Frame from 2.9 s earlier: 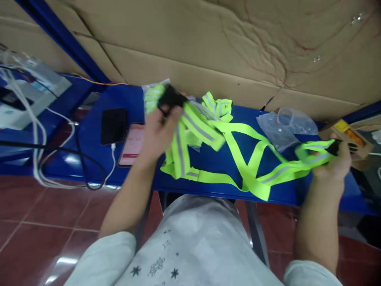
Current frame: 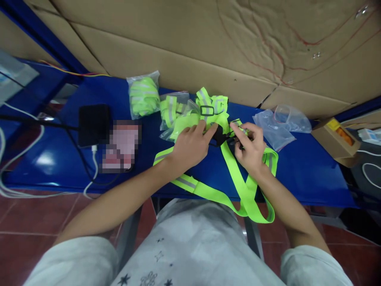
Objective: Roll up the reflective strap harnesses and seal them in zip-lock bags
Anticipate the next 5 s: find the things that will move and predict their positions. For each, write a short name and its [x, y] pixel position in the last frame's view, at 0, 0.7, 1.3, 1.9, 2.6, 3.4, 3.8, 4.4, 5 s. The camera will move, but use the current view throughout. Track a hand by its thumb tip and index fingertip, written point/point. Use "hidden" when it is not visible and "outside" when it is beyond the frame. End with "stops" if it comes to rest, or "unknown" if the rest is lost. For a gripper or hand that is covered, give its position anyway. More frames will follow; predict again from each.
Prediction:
left hand: [203, 138]/[215, 125] [221, 146]/[223, 127] [222, 147]/[226, 129] [225, 151]/[223, 133] [226, 148]/[227, 121] [227, 152]/[221, 127] [222, 138]/[220, 138] [228, 159]/[230, 163] [223, 138]/[228, 142]
right hand: [241, 141]/[229, 128] [243, 140]/[238, 125] [246, 140]/[239, 127] [235, 143]/[231, 128] [229, 143]/[235, 119] [228, 147]/[242, 121] [236, 158]/[226, 140] [238, 145]/[228, 150] [233, 146]/[229, 139]

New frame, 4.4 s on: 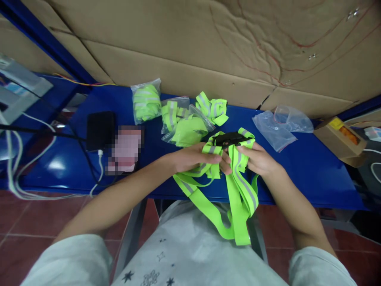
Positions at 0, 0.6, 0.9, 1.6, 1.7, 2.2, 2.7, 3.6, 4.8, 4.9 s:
neon reflective strap harness with black buckle: [229, 171] [228, 167] [226, 170] [222, 172] [221, 172] [219, 172] [221, 173] [219, 169] stops
left hand: [224, 159]/[228, 164] [220, 139]/[226, 143] [229, 149]/[223, 142] [230, 156]/[227, 150] [231, 159]/[230, 153] [230, 160]/[222, 158] [232, 160]/[234, 156] [223, 147]/[236, 155] [230, 166]/[238, 160] [229, 168]/[239, 163]
right hand: [235, 146]/[227, 152] [230, 147]/[227, 140] [229, 142]/[222, 147] [229, 150]/[225, 146] [224, 152]/[222, 150] [238, 161]/[222, 155] [227, 152]/[225, 146] [244, 142]/[230, 137] [235, 148]/[232, 134] [236, 152]/[229, 140]

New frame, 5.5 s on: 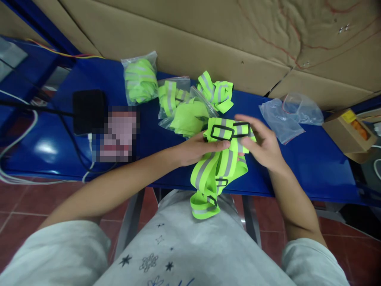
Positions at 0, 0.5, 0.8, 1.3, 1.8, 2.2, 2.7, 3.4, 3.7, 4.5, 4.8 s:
neon reflective strap harness with black buckle: [223, 157] [229, 150] [229, 148] [220, 145] [213, 122] [209, 116] [203, 108] [170, 77] [168, 72] [170, 77] [169, 75]
left hand: [232, 143]/[239, 142] [239, 171]/[242, 158] [239, 165]/[245, 152] [215, 126]/[227, 114] [212, 117]/[212, 93] [213, 117]/[200, 83] [198, 100]/[191, 78] [166, 69]/[112, 21] [156, 58]/[144, 15] [158, 62]/[162, 36] [158, 61]/[160, 43]
right hand: [251, 134]/[241, 114] [252, 136]/[248, 131] [245, 145]/[253, 127] [242, 140]/[234, 129] [232, 140]/[231, 138] [214, 149]/[222, 146] [213, 158]/[217, 143] [222, 153]/[228, 151] [213, 156]/[215, 151] [203, 164]/[205, 152] [200, 155]/[208, 154]

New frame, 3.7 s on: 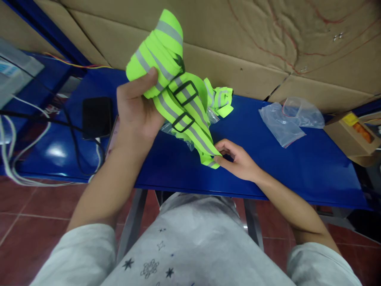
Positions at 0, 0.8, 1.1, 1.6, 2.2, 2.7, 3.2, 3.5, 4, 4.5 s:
neon reflective strap harness with black buckle: [171, 82] [173, 86] [172, 84] [165, 85] [172, 79] [185, 96] [175, 101] [165, 93] [203, 122] [223, 153]
left hand: [160, 70]/[151, 32] [162, 73]/[166, 51] [163, 73]/[164, 57] [155, 74]/[146, 47] [158, 75]/[164, 39] [161, 83]/[183, 70] [153, 90]/[170, 65] [145, 85]/[152, 50] [200, 110]/[202, 90] [226, 154]/[223, 117]
right hand: [214, 160]/[215, 155] [204, 167]/[206, 156] [201, 158]/[209, 158] [220, 154]/[220, 143] [222, 151]/[217, 147] [223, 153]/[217, 126] [212, 158]/[212, 158] [217, 153]/[217, 157] [227, 145]/[214, 151] [261, 134]/[231, 127]

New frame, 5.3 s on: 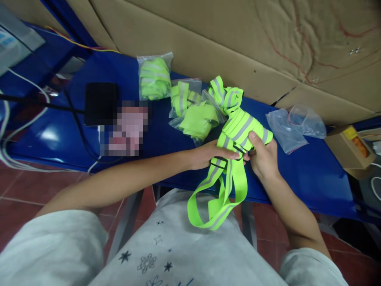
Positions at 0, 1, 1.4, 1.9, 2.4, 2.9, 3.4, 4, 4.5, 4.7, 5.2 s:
neon reflective strap harness with black buckle: [237, 149] [239, 141] [233, 142] [210, 100] [212, 99] [211, 104] [228, 159] [244, 146] [236, 152] stops
left hand: [243, 157]/[248, 154] [243, 147]/[244, 142] [242, 152]/[244, 148] [221, 101]/[229, 105] [226, 108]/[231, 109] [218, 110]/[225, 108] [243, 165]/[243, 161] [240, 168]/[248, 152] [240, 158]/[241, 148] [240, 156]/[241, 145] [245, 167]/[245, 154]
right hand: [248, 132]/[249, 138] [247, 137]/[254, 124] [243, 139]/[244, 124] [227, 147]/[229, 148] [220, 165]/[221, 160] [222, 162]/[223, 135] [234, 157]/[233, 139] [248, 144]/[256, 128] [239, 147]/[248, 130] [243, 149]/[248, 133] [239, 147]/[242, 140]

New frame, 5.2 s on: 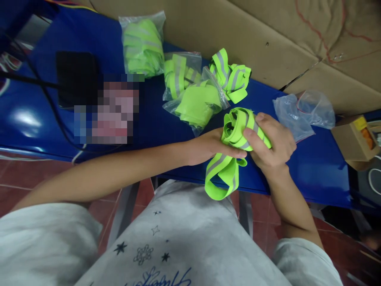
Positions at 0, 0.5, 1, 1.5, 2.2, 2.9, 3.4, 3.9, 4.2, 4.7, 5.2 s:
neon reflective strap harness with black buckle: [239, 139] [238, 129] [244, 146] [253, 129] [259, 120] [236, 116] [235, 130] [242, 135] [239, 134] stops
left hand: [251, 159]/[250, 145] [251, 133]/[252, 124] [250, 140]/[247, 120] [249, 154]/[245, 144] [251, 154]/[248, 124] [245, 115]/[246, 113] [241, 139]/[238, 108] [244, 153]/[253, 108] [247, 153]/[240, 119] [248, 148]/[240, 123] [247, 144]/[239, 122]
right hand: [243, 137]/[246, 129] [271, 132]/[272, 104] [247, 145]/[246, 122] [252, 134]/[268, 106] [247, 138]/[275, 113] [234, 148]/[231, 126] [260, 143]/[277, 107] [235, 141]/[240, 121] [234, 137]/[241, 122] [282, 144]/[282, 119] [282, 128]/[288, 123]

